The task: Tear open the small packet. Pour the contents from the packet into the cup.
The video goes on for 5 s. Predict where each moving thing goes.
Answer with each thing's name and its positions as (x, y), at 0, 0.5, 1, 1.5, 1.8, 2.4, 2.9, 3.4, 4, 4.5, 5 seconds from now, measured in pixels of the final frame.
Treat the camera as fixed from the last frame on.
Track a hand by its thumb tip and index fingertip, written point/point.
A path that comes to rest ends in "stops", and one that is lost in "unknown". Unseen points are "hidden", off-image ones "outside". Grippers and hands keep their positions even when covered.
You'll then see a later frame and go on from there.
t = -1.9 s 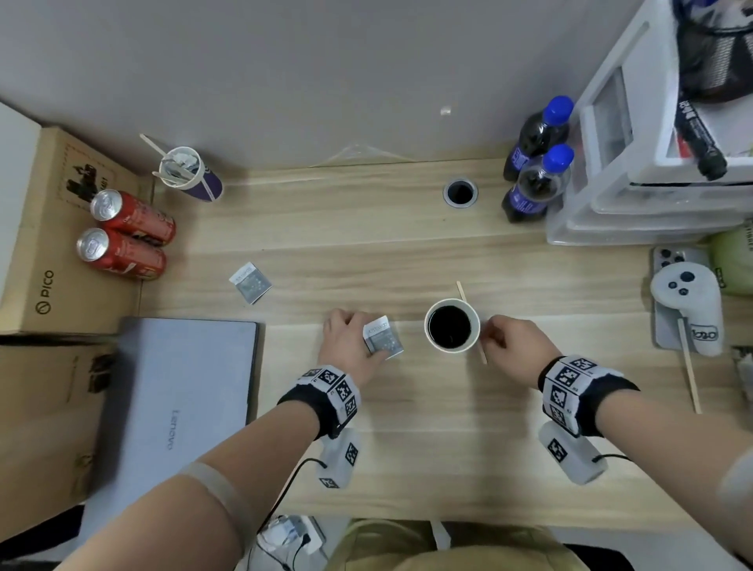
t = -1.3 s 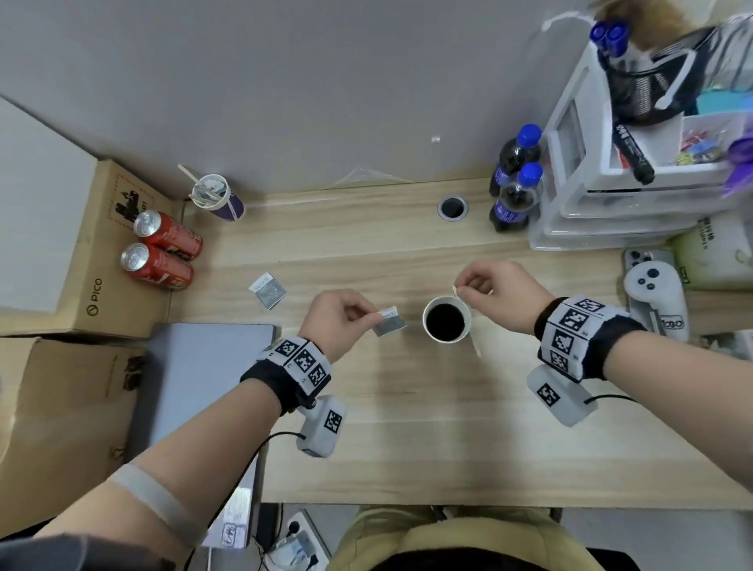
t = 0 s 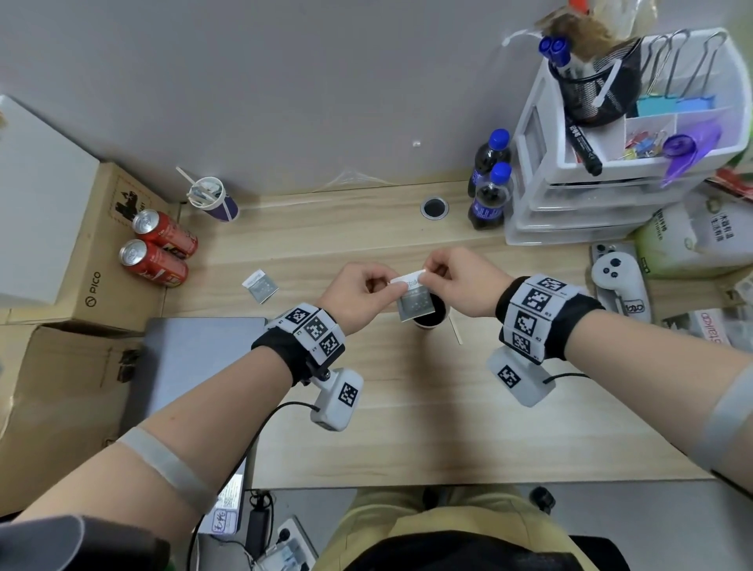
small silver packet: (414, 298) (411, 302) (420, 309) (417, 299) (413, 287) (423, 292) (419, 290) (426, 299) (434, 319) (438, 317) (436, 312)
left hand: (401, 285)/(400, 292) (414, 291)/(410, 296) (418, 290)/(413, 299) (423, 288)/(418, 292) (417, 285)/(418, 292) (428, 277)/(427, 285) (425, 286)/(427, 295) (424, 288)/(425, 291) (434, 305)/(434, 307) (413, 309)/(415, 320) (411, 312)/(413, 316)
right hand: (419, 275)/(423, 284) (416, 283)/(421, 290) (421, 279)/(424, 291) (422, 271)/(424, 279) (422, 266)/(423, 273) (423, 263)/(427, 270) (432, 267)/(433, 277) (461, 265)/(457, 267) (451, 314)/(454, 326) (457, 316)/(467, 328) (455, 321)/(454, 326)

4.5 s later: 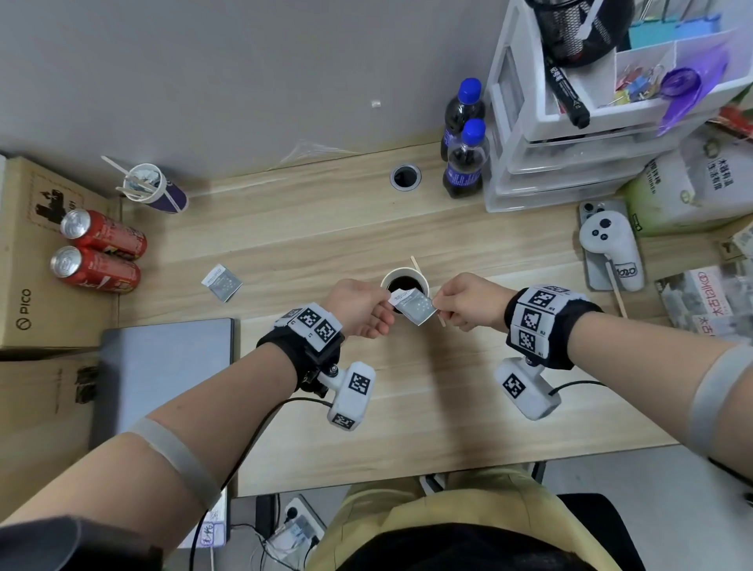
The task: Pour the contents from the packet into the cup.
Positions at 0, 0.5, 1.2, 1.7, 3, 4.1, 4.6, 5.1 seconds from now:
small silver packet: (413, 306) (411, 302) (406, 296) (407, 294) (408, 289) stops
left hand: (387, 298)/(389, 310) (385, 301)/(386, 306) (385, 292)/(389, 302) (381, 296)/(382, 302) (387, 292)/(385, 279) (393, 282)/(400, 279) (397, 284)/(402, 278) (396, 287)/(398, 286)
right hand: (436, 301)/(446, 315) (434, 306)/(433, 313) (434, 307)/(432, 306) (436, 303)/(434, 302) (439, 298)/(437, 296) (431, 278)/(432, 282) (420, 282)/(416, 285) (414, 287)/(411, 284)

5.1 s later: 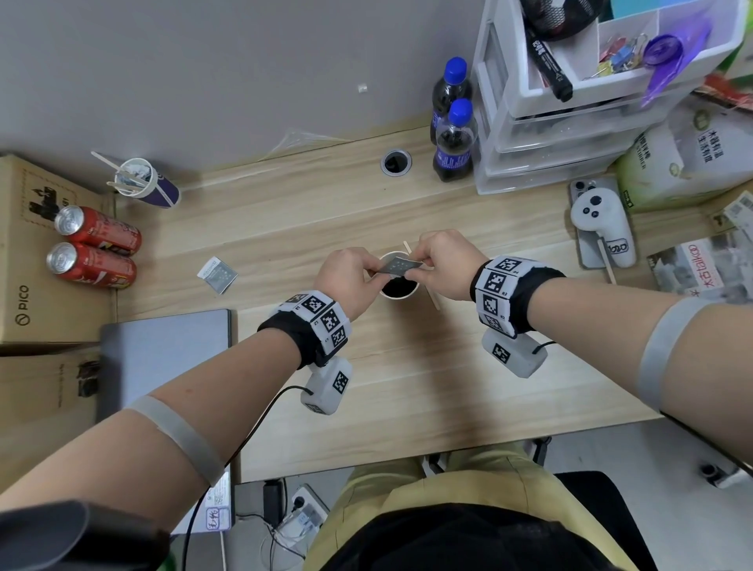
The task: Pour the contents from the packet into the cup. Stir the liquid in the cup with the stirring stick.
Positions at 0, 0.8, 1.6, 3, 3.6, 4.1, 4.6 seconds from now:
small silver packet: (399, 266) (399, 263) (375, 257) (366, 280) (371, 276) (332, 286) (325, 309)
left hand: (388, 271)/(390, 270) (391, 270)/(387, 272) (371, 275)/(376, 275) (365, 270)/(370, 266) (370, 267)/(364, 265) (330, 284)/(329, 284) (318, 307)/(316, 304)
right hand: (405, 270)/(403, 267) (402, 272)/(409, 275) (415, 243)/(405, 241) (375, 263)/(373, 271) (379, 264)/(382, 269) (405, 240)/(404, 242) (436, 294)/(441, 301)

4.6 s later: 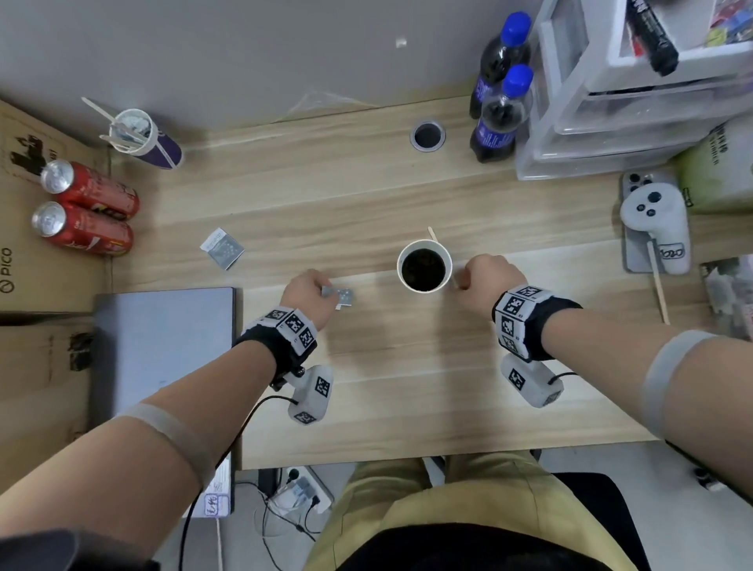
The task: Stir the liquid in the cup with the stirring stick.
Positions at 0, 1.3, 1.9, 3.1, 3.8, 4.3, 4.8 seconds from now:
white paper cup of dark liquid: (424, 266) (426, 264) (423, 259) (408, 241) (404, 242) (408, 242) (416, 242)
wooden stirring stick: (434, 238) (437, 253) (432, 258) (406, 226) (421, 240) (428, 238) (428, 243)
left hand: (332, 292)/(329, 289) (440, 287)/(440, 257) (436, 285)/(431, 256) (422, 271)/(415, 242) (421, 271)/(414, 242) (425, 274)/(417, 242) (433, 274)/(423, 246)
right hand: (462, 289)/(467, 297) (441, 239)/(438, 250) (434, 240)/(433, 255) (419, 210)/(422, 230) (424, 220)/(426, 235) (433, 213)/(432, 231) (436, 216)/(433, 230)

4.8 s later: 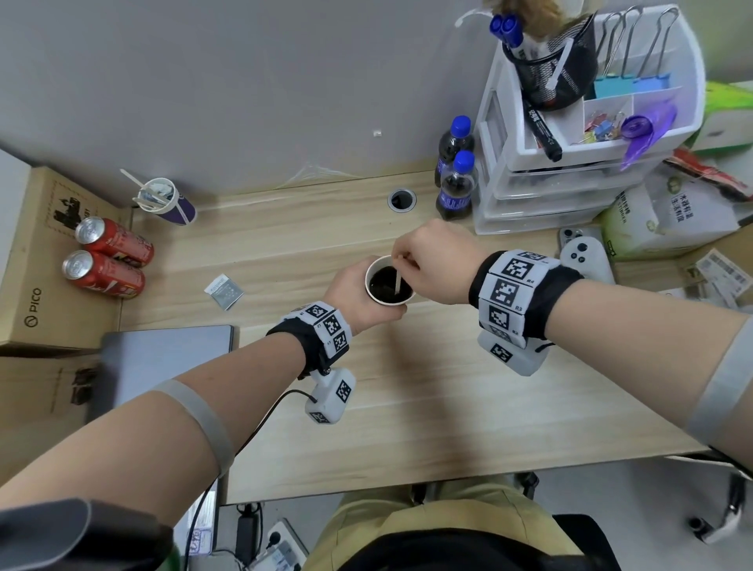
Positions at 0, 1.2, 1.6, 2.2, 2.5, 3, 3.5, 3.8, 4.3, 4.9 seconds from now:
white paper cup of dark liquid: (389, 281) (393, 277) (394, 274) (397, 274) (397, 273) (396, 268) (397, 261) stops
wooden stirring stick: (398, 280) (387, 263) (384, 262) (408, 260) (390, 260) (396, 250) (404, 244) (395, 252) (395, 252) (407, 256)
left hand: (404, 307)/(395, 284) (408, 304)/(398, 281) (409, 299)/(399, 276) (413, 298)/(402, 274) (413, 299)/(401, 274) (414, 294)/(404, 269) (415, 286)/(406, 259) stops
right hand: (400, 257)/(400, 269) (390, 245)/(390, 258) (388, 242)/(388, 260) (407, 234)/(408, 250) (398, 239)/(400, 258) (404, 232)/(412, 253) (413, 226)/(419, 246) (403, 231)/(406, 254) (399, 228)/(398, 243) (402, 226)/(401, 241)

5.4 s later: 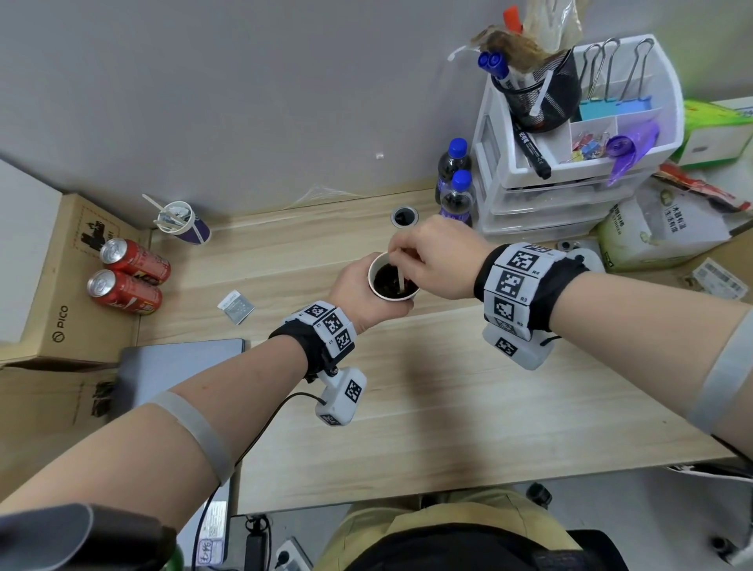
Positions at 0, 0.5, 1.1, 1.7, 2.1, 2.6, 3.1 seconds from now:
white paper cup of dark liquid: (394, 277) (393, 279) (393, 278) (396, 279) (401, 299) (404, 307) (405, 309)
wooden stirring stick: (401, 277) (394, 281) (390, 267) (411, 268) (417, 288) (419, 295) (422, 296)
left hand: (412, 300)/(401, 277) (411, 302)/(399, 280) (413, 302)/(401, 280) (412, 302)/(407, 272) (414, 318)/(408, 291) (416, 327)/(412, 295) (415, 333)/(410, 298)
right hand: (395, 252)/(396, 264) (390, 258)/(394, 274) (394, 246)/(393, 261) (426, 244)/(436, 268) (421, 279)/(424, 295) (424, 286)/(424, 299) (428, 303)/(422, 305)

